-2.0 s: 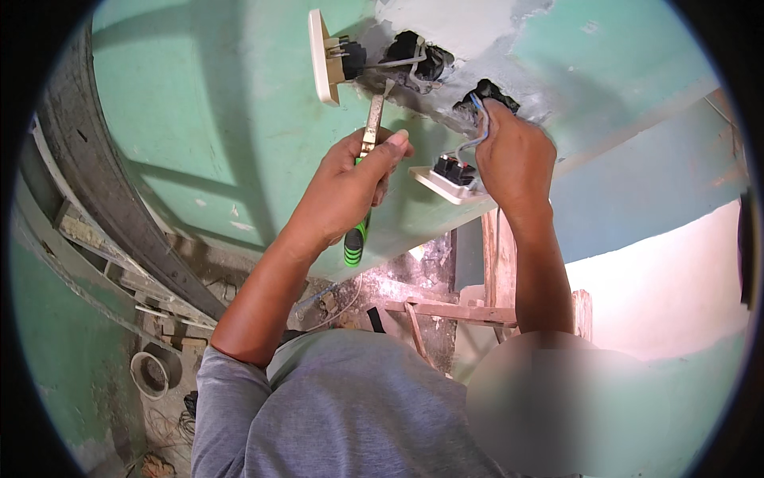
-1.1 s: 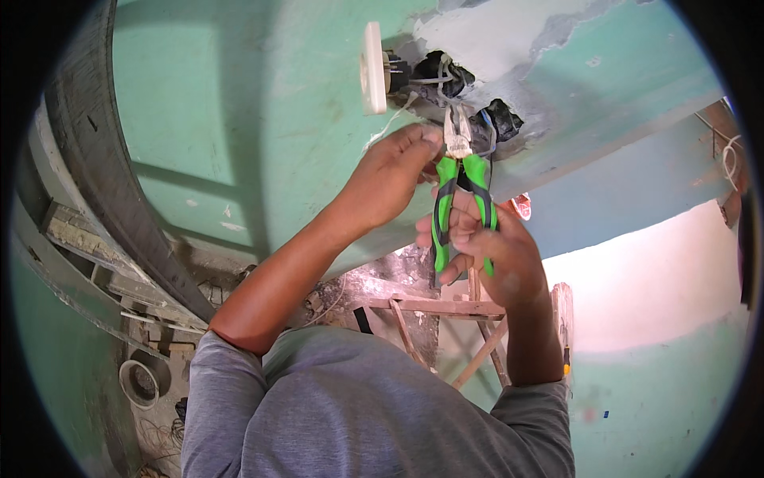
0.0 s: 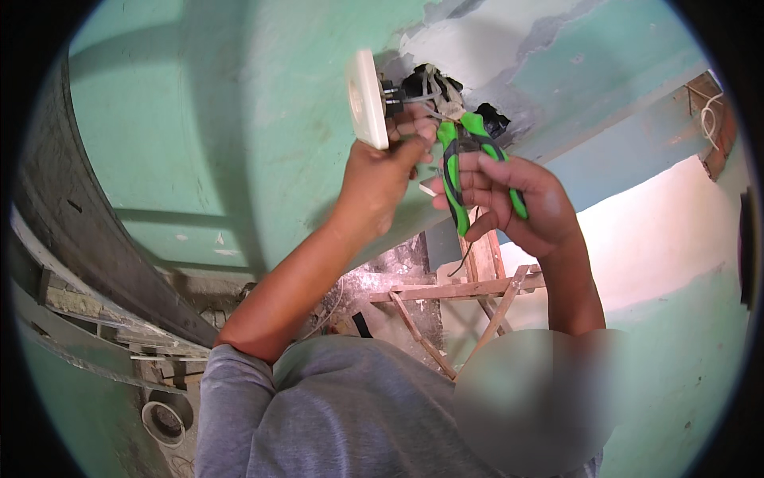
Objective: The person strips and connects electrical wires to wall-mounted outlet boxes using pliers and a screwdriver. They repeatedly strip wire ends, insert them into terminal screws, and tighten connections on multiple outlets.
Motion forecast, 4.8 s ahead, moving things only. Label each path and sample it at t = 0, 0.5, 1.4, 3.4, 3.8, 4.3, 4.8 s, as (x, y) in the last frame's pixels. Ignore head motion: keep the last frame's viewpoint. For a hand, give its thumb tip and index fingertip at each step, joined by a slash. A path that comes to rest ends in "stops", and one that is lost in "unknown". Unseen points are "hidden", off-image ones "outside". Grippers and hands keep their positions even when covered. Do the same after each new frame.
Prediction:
green-handled pliers: (470, 149) (410, 220) (425, 194) (414, 237) (428, 222) (442, 168) (435, 141)
thin grey wire: (469, 245) (469, 245) (505, 231) (486, 212) stops
left hand: (431, 132)/(427, 119) (443, 215)/(426, 193) (460, 177)/(445, 171) (443, 190)/(435, 205) (406, 167)/(406, 192) (410, 137)/(401, 136) (421, 144)/(407, 119)
right hand: (484, 161)/(445, 168) (521, 171)/(507, 180) (480, 137)/(472, 118) (396, 288)/(397, 250) (441, 269)/(401, 233) (452, 188)/(429, 170) (443, 152)/(427, 140)

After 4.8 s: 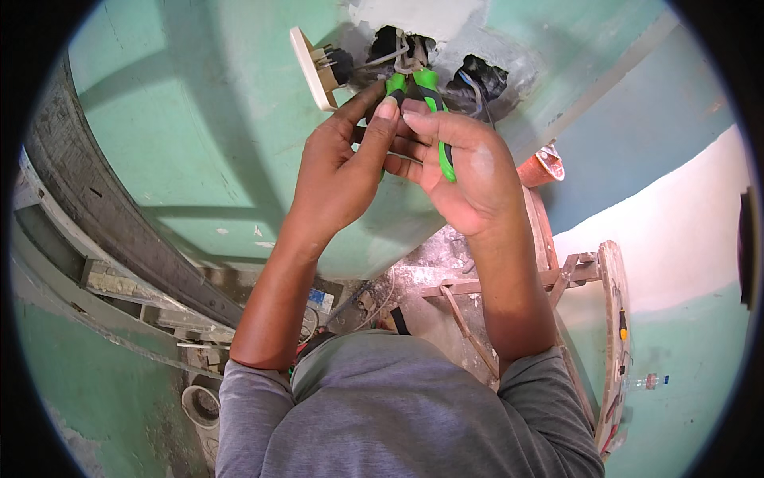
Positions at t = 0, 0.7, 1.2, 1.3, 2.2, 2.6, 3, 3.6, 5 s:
green-handled pliers: (414, 102) (420, 98) (417, 105) (417, 106) (396, 181) (405, 199) (380, 213) (380, 229) (387, 216)
thin grey wire: (495, 178) (495, 178) (495, 178) (495, 178) (495, 178) (495, 190) (511, 235) (527, 216) (492, 227)
left hand: (394, 105)/(391, 88) (406, 95)/(422, 92) (401, 97)/(412, 95) (401, 98)/(412, 98) (406, 124)/(413, 134) (412, 149)/(422, 161) (394, 164)/(401, 171) (414, 178)/(406, 197) (436, 206)/(428, 195)
right hand: (418, 109)/(403, 101) (437, 88)/(402, 87) (415, 100)/(397, 93) (416, 101)/(399, 93) (409, 197)/(398, 170) (492, 112)/(493, 105) (491, 102)/(493, 104) (495, 100)/(496, 104) (499, 233)/(484, 216)

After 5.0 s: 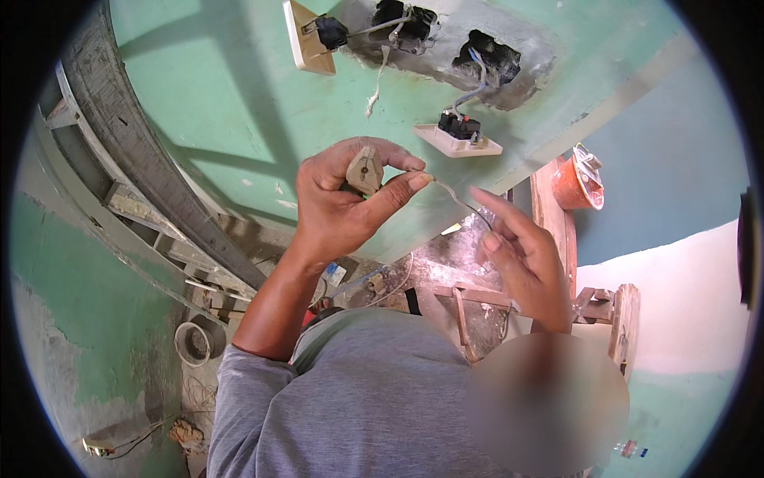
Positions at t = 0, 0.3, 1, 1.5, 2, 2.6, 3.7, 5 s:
green-handled pliers: (362, 182) (348, 187) (357, 175) (361, 181) (370, 180) (357, 186) (364, 179) (443, 127)
thin grey wire: (483, 221) (456, 215) (462, 222) (517, 205) (519, 223) (514, 223) (553, 192) (523, 190)
white switch plate with black and red terminals: (458, 135) (458, 135) (458, 135) (458, 135) (458, 135) (458, 135) (458, 135) (475, 150)
left hand: (417, 182)/(409, 168) (396, 173)/(390, 161) (403, 169)/(393, 154) (407, 178)/(396, 156) (415, 183)/(406, 158) (394, 189)/(389, 168) (399, 180)/(395, 162) (466, 124)/(461, 108)
right hand: (486, 228)/(475, 206) (450, 210)/(436, 198) (455, 222)/(445, 204) (532, 210)/(525, 193) (528, 131)/(516, 103) (525, 101)/(511, 82) (520, 78)/(509, 68) (504, 81)/(497, 66)

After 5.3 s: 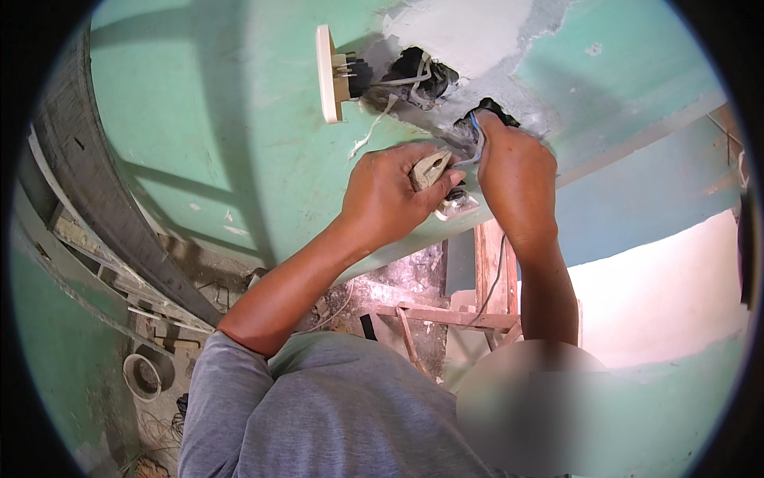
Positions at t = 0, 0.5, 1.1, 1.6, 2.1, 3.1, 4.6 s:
green-handled pliers: (424, 176) (425, 176) (411, 181) (408, 180) (407, 178) (385, 184) (435, 152)
thin grey wire: (501, 245) (487, 239) (479, 241) (466, 226) (473, 225) (464, 223) (456, 265)
left hand: (453, 179)/(443, 167) (457, 180)/(443, 169) (455, 180)/(443, 169) (451, 178)/(439, 168) (449, 176)/(439, 168) (436, 154)/(415, 160) (436, 138)/(447, 166)
right hand: (492, 144)/(492, 132) (490, 148)/(487, 130) (490, 157)/(489, 128) (487, 144)/(484, 129) (486, 138)/(482, 131) (488, 129)/(486, 127) (454, 185)/(435, 158)

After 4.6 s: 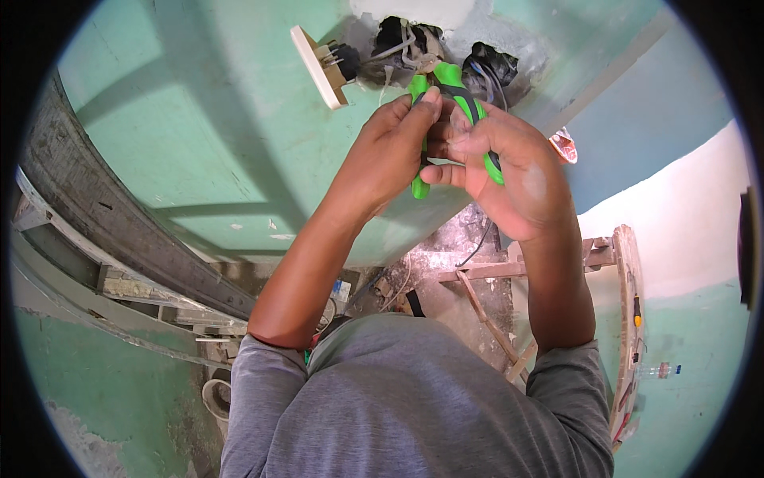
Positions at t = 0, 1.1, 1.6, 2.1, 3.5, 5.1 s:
green-handled pliers: (442, 108) (442, 92) (450, 93) (454, 89) (432, 121) (410, 112)
thin grey wire: (488, 223) (488, 223) (488, 223) (488, 223) (488, 223) (510, 114)
left hand: (439, 93)/(459, 118) (434, 71)/(455, 93) (438, 70)/(459, 87) (426, 66)/(454, 87) (425, 77)/(421, 101) (441, 100)/(421, 84)
right hand: (469, 132)/(443, 112) (462, 88)/(439, 89) (466, 86)/(442, 88) (464, 63)/(440, 72) (427, 133)/(417, 115) (498, 119)/(495, 103)

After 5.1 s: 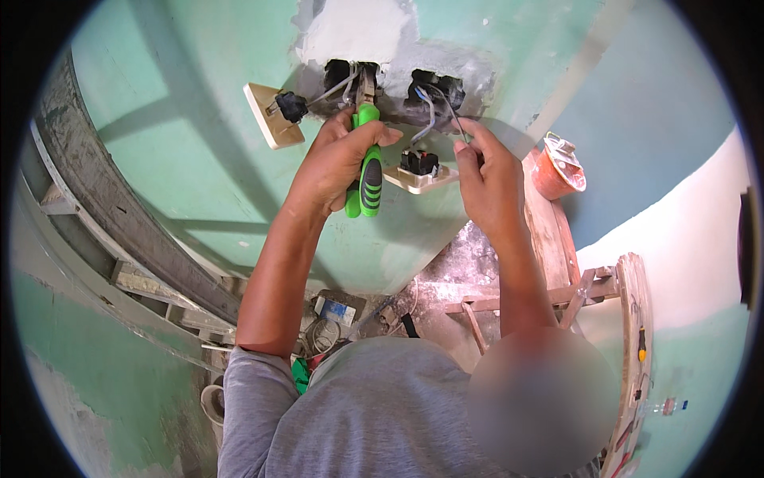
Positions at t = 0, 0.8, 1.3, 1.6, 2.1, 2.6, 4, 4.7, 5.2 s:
green-handled pliers: (366, 143) (367, 148) (350, 164) (362, 160) (374, 169) (391, 299) (388, 306) (345, 243) (372, 304)
thin grey wire: (463, 137) (465, 119) (461, 113) (461, 113) (463, 115) (460, 108) (460, 110) stops
left hand: (391, 130)/(380, 117) (383, 138)/(377, 122) (347, 146)/(379, 133) (370, 140)/(389, 131) (371, 174)/(384, 141) (398, 301)/(413, 271) (376, 309)/(367, 289) (366, 248)/(357, 228) (379, 313)/(382, 304)
right hand: (460, 144)/(461, 128) (468, 128)/(463, 111) (470, 126)/(468, 112) (471, 126)/(466, 113) (471, 125)/(466, 113) (471, 120)/(468, 109) stops

